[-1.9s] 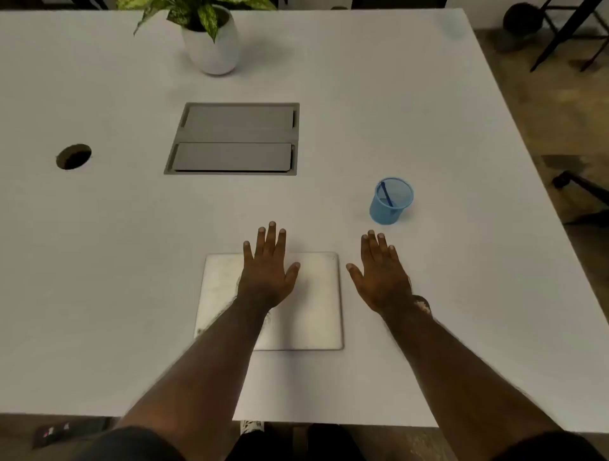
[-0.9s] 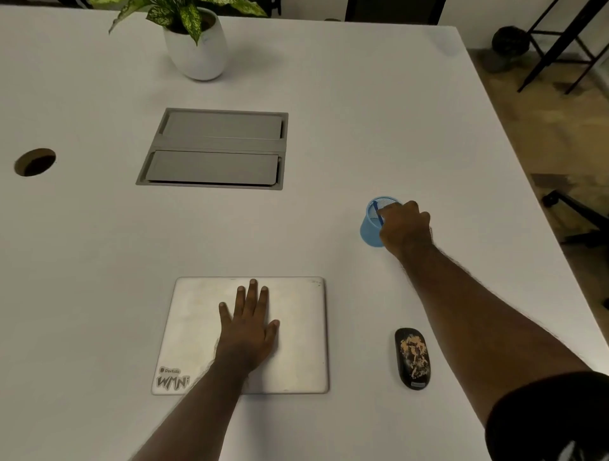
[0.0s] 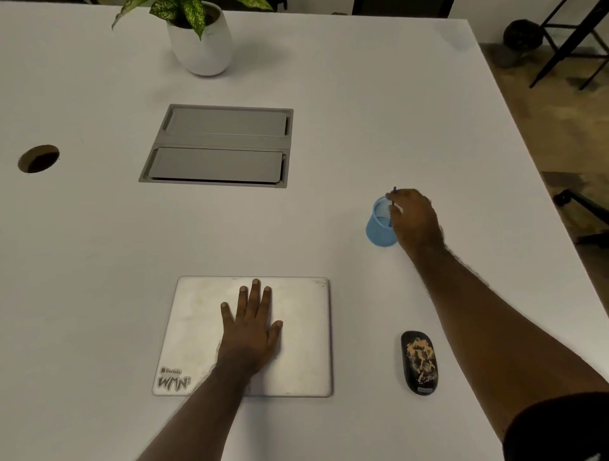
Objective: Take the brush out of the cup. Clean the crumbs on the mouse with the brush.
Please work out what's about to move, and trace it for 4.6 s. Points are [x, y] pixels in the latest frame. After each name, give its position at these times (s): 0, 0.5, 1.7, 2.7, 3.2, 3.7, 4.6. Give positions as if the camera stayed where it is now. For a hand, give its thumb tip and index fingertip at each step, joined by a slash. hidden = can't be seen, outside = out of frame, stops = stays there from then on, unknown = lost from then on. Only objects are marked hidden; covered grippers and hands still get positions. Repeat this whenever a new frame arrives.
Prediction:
small blue brush: [392, 205] [468, 284] [446, 348] outside outside outside outside
black computer mouse: [420, 362] [420, 362] [428, 365] outside outside outside outside
left hand: [277, 320]/[265, 289] [284, 324]/[273, 292] [417, 373]/[404, 353] outside outside outside outside
right hand: [399, 205]/[392, 194] [489, 282]/[501, 270] [453, 363]/[442, 356] outside outside outside outside

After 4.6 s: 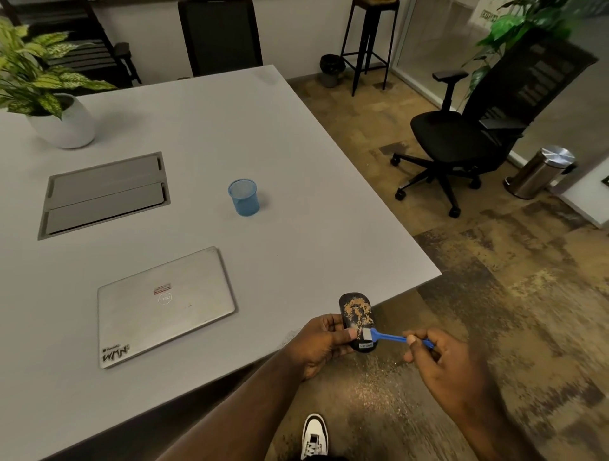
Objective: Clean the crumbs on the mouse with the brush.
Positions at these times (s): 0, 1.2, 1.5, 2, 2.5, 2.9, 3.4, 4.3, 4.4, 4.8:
small blue brush: [397, 338] [428, 329] [427, 324] [428, 322] [419, 327] [438, 326] [430, 329] [423, 331] [426, 336] [442, 324]
black computer mouse: [358, 322] [377, 330] [380, 330] [383, 332] [384, 331] [386, 335] [386, 330] stops
left hand: [356, 333]/[360, 324] [375, 342]/[380, 331] [377, 344]/[384, 333] [380, 345]/[387, 332] [380, 344]/[388, 332] [383, 347]/[391, 334] [384, 342]/[390, 330] stops
right hand: [411, 339]/[405, 345] [440, 332]/[433, 335] [440, 328]/[434, 330] [439, 323]/[433, 322] [431, 328]/[425, 325] [448, 324]/[441, 325] [450, 335]/[439, 327] [439, 336]/[430, 329] [439, 337]/[430, 334] [455, 325]/[447, 321]

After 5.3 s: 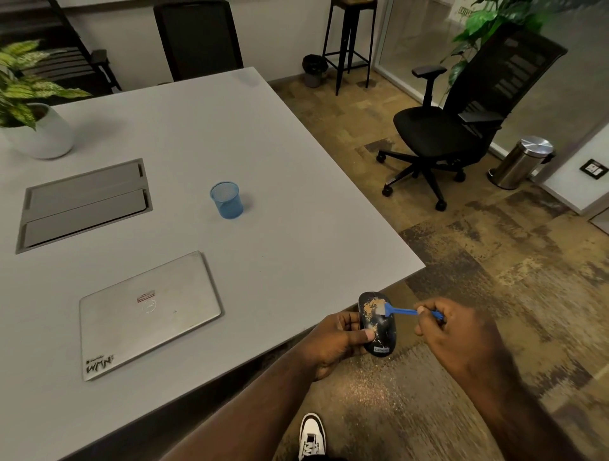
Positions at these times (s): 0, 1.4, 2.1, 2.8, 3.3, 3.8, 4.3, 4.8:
small blue brush: [409, 312] [436, 311] [414, 338] [430, 333] [431, 327] [441, 317] [442, 319] [433, 320]
black computer mouse: [378, 324] [375, 319] [377, 319] [388, 324] [388, 325] [386, 327] [386, 332] [387, 333]
left hand: [374, 336]/[380, 323] [371, 331]/[380, 317] [362, 308]/[385, 314] [374, 311]/[398, 320] [373, 311]/[394, 320] [373, 313]/[392, 322] [373, 318]/[392, 328] [373, 319]/[394, 328]
right hand: [420, 310]/[414, 310] [455, 312]/[445, 310] [430, 341]/[421, 340] [447, 338]/[440, 336] [446, 330]/[439, 331] [454, 318]/[448, 319] [455, 318]/[450, 316] [449, 319]/[443, 315]

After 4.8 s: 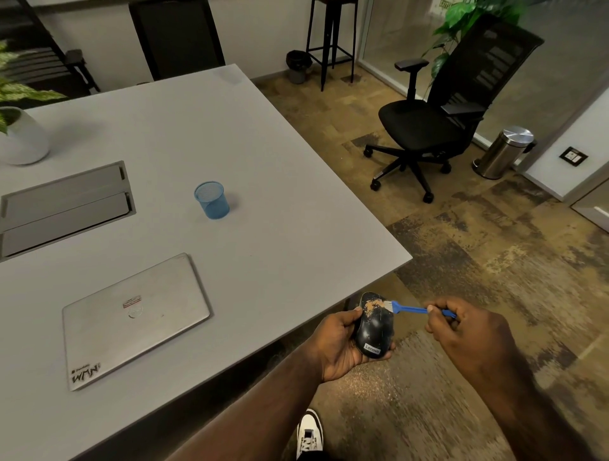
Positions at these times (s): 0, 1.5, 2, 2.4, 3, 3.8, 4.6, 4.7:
small blue brush: [418, 310] [415, 307] [425, 296] [413, 298] [413, 307] [413, 299] [420, 309] [415, 309]
black computer mouse: [374, 325] [375, 327] [372, 324] [372, 323] [368, 319] [373, 320] [365, 315] [366, 315]
left hand: [360, 312]/[381, 321] [361, 311]/[382, 321] [358, 309]/[379, 317] [358, 308]/[378, 315] [356, 304]/[376, 311] [359, 305]/[379, 311] [353, 303]/[374, 308] [352, 303]/[374, 307]
right hand: [432, 309]/[427, 304] [428, 305]/[423, 303] [438, 296]/[432, 291] [434, 298]/[422, 293] [435, 307]/[421, 302] [430, 300]/[419, 297] [434, 308]/[425, 307] [432, 307]/[422, 305]

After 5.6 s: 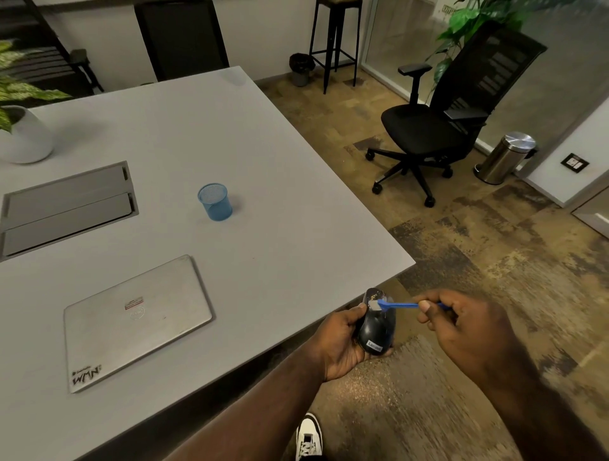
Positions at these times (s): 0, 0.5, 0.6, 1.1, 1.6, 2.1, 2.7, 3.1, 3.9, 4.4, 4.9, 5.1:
small blue brush: [407, 305] [421, 294] [415, 296] [418, 298] [426, 305] [413, 306] [415, 320] [425, 318] [418, 325] [413, 317] [420, 289] [421, 301]
black computer mouse: [377, 321] [379, 327] [380, 327] [381, 328] [376, 327] [375, 325] [373, 319] [374, 316] [368, 309] stops
left hand: [363, 308]/[382, 311] [366, 314]/[386, 319] [365, 313]/[385, 317] [366, 314]/[388, 318] [363, 313]/[383, 318] [362, 310]/[384, 317] [360, 307]/[380, 311] [360, 304]/[381, 309] [353, 299]/[377, 302] stops
right hand: [425, 303]/[415, 301] [434, 292]/[427, 290] [428, 294]/[419, 293] [430, 296]/[421, 297] [442, 299]/[432, 298] [430, 302]/[419, 301] [431, 314]/[422, 317] [438, 312]/[432, 317] [431, 320]/[421, 317] [429, 315]/[419, 314] [438, 291]/[429, 288] [438, 297]/[429, 295]

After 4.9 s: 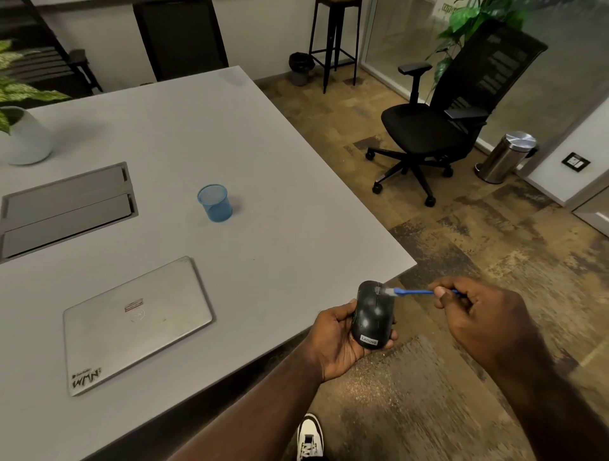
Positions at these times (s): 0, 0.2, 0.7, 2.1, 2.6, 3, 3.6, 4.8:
small blue brush: [422, 292] [423, 304] [409, 290] [417, 298] [416, 289] [411, 289] [418, 287] [424, 312]
black computer mouse: [373, 315] [372, 314] [376, 314] [375, 307] [377, 309] [375, 296] [376, 297] [372, 295]
left hand: [357, 303]/[384, 311] [356, 303]/[383, 310] [362, 301]/[388, 307] [360, 299]/[382, 303] [363, 302]/[386, 303] [359, 287]/[382, 291] stops
right hand: [440, 294]/[431, 291] [440, 300]/[431, 299] [424, 295]/[414, 287] [436, 300]/[425, 296] [431, 291]/[423, 283] [431, 292]/[421, 286] [439, 291]/[429, 286] [437, 303]/[428, 306]

